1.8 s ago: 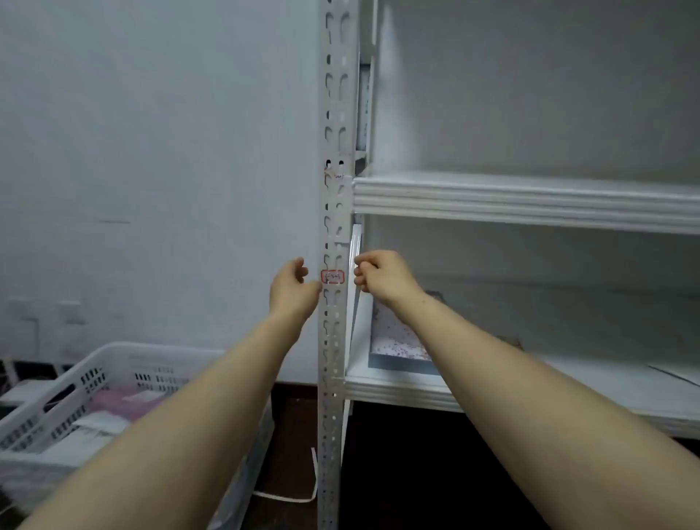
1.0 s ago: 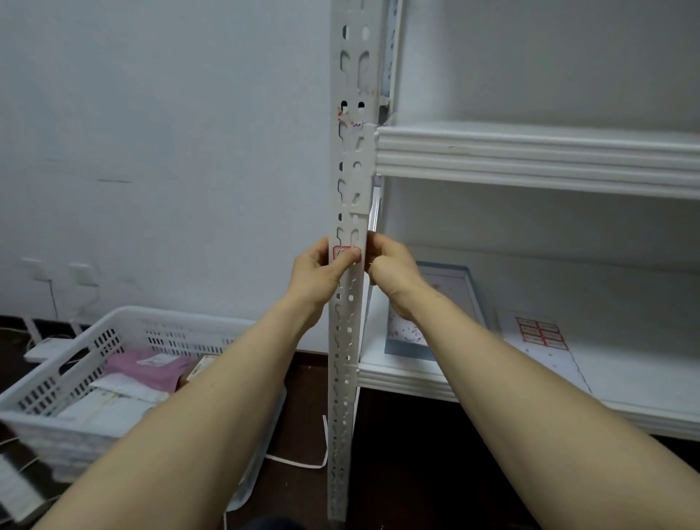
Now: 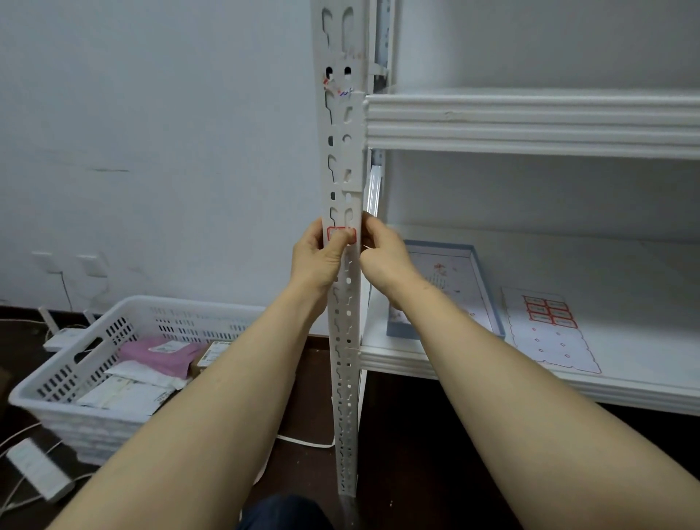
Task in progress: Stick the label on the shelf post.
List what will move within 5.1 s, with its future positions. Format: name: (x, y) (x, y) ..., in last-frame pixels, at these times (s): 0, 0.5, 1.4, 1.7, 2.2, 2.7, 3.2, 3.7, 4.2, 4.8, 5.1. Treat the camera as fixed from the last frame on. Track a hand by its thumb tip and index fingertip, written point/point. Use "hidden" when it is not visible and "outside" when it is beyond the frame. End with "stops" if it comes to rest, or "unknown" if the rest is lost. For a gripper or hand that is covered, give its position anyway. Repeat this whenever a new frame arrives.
left hand: (352, 231)/(353, 223) (349, 229)/(348, 221) (352, 230)/(349, 223) (351, 233)/(349, 222) (353, 234)/(348, 224) (353, 236)/(348, 224) (352, 232)/(348, 224) (354, 237)/(347, 224) (354, 238)/(347, 226) (352, 242)/(346, 229) (349, 245)/(338, 224)
right hand: (354, 249)/(339, 218) (356, 254)/(340, 218) (358, 257)/(341, 220) stops

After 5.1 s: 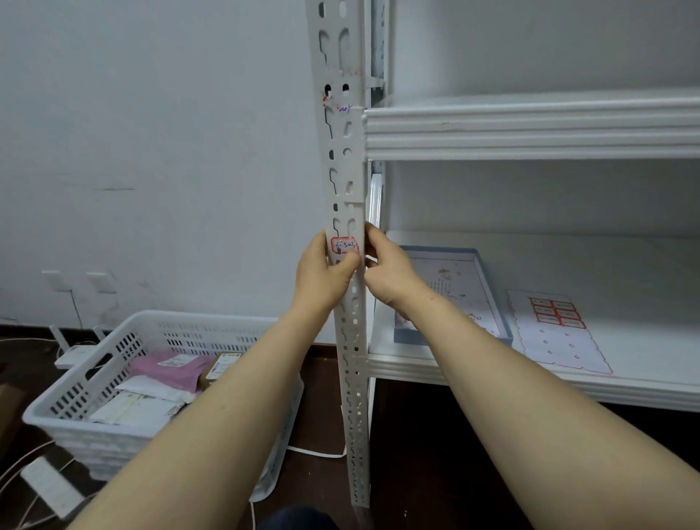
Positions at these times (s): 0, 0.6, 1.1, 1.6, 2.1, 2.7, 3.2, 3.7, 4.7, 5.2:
left hand: (353, 254)/(341, 235) (358, 247)/(357, 253) (355, 246)/(355, 245) (360, 249)/(360, 250) (352, 264)/(353, 272) (428, 292)/(425, 300) (458, 295)/(453, 300) (454, 286)/(448, 294) (407, 269)/(418, 287) (337, 261)/(339, 238)
right hand: (361, 270)/(344, 229) (374, 270)/(342, 231) (379, 273)/(344, 233) (377, 274)/(344, 234) (373, 274)/(348, 230) (436, 297)/(413, 284) (457, 295)/(458, 286) (467, 277)/(466, 280) (470, 269)/(459, 278) (362, 262)/(349, 246)

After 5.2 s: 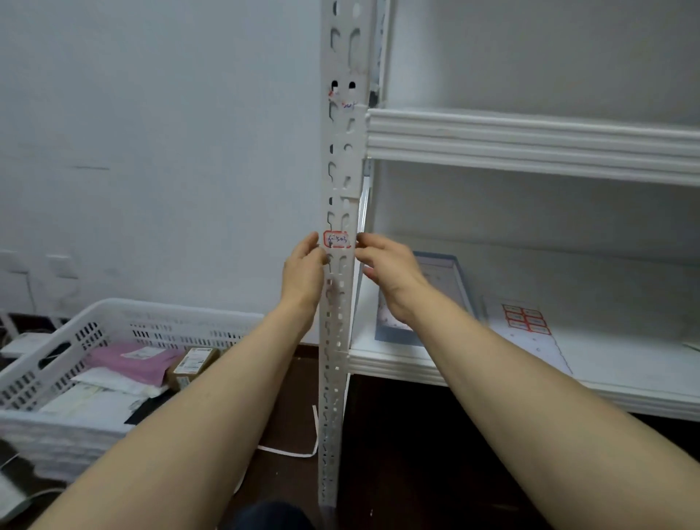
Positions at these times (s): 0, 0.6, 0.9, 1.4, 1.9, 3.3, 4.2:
left hand: (328, 253)/(330, 232) (350, 245)/(334, 235) (346, 244)/(327, 239) (350, 245)/(333, 239) (343, 240)/(327, 243) (325, 212)/(348, 227) (326, 217)/(348, 228)
right hand: (352, 256)/(340, 239) (347, 280)/(340, 243) (347, 268)/(338, 242) (347, 269)/(337, 242) (347, 270)/(338, 243) (348, 247)/(355, 233) (341, 248)/(348, 239)

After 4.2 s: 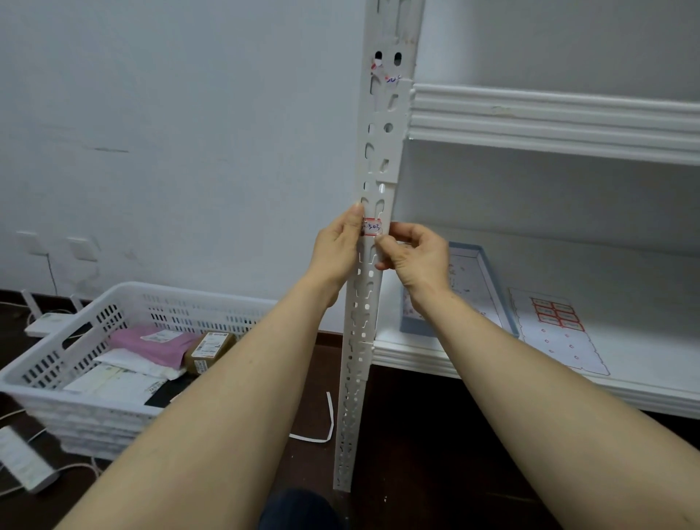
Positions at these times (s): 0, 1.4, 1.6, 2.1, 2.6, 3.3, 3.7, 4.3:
left hand: (360, 204)/(382, 215) (362, 203)/(380, 216) (362, 204)/(380, 219) (363, 201)/(382, 225) (362, 202)/(385, 218) (362, 201)/(383, 221) (362, 210)/(380, 223) (456, 269)/(453, 256)
right hand: (374, 236)/(381, 227) (392, 208)/(390, 231) (387, 207)/(382, 225) (389, 210)/(377, 218) (405, 212)/(412, 220) (384, 220)/(391, 223) (416, 218)/(420, 223) (483, 263)/(490, 256)

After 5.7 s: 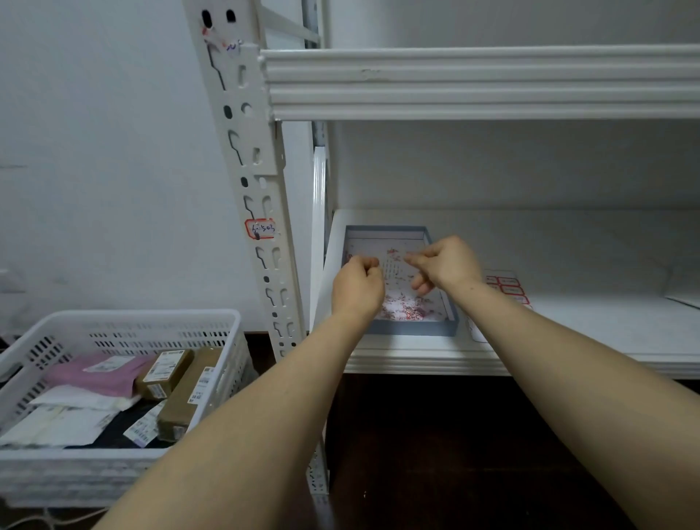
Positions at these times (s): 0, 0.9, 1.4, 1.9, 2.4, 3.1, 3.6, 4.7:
left hand: (370, 265)/(374, 257) (270, 220)/(228, 209) (269, 218)/(274, 228) (273, 219)/(276, 223) stops
right hand: (404, 258)/(406, 263) (280, 185)/(265, 207) (270, 188)/(257, 207) (266, 187)/(254, 198) stops

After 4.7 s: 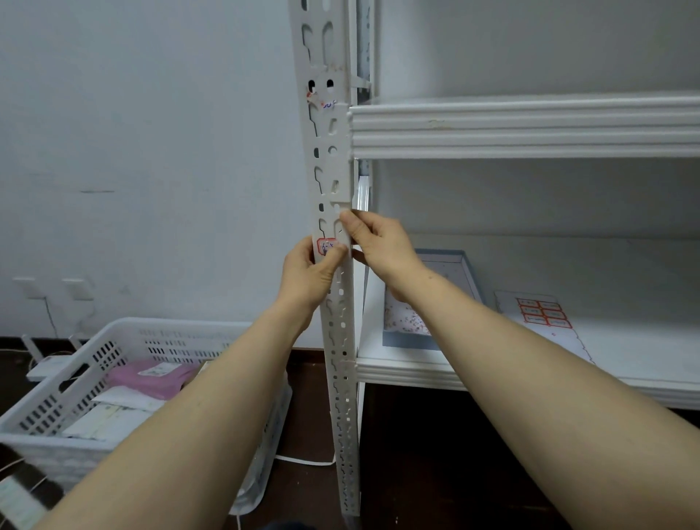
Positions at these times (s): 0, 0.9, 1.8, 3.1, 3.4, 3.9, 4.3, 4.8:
left hand: (341, 241)/(340, 241) (341, 245)/(329, 240) (340, 236)/(337, 241) (356, 264)/(354, 278) (404, 279)/(408, 284) (445, 281)/(447, 287) (449, 287)/(451, 293) (422, 286)/(432, 297)
right hand: (338, 210)/(328, 220) (341, 213)/(330, 220) (363, 227)/(348, 242) (371, 251)/(360, 258) (413, 273)/(391, 271) (439, 279)/(438, 275) (446, 272)/(446, 278) (450, 295)/(449, 289)

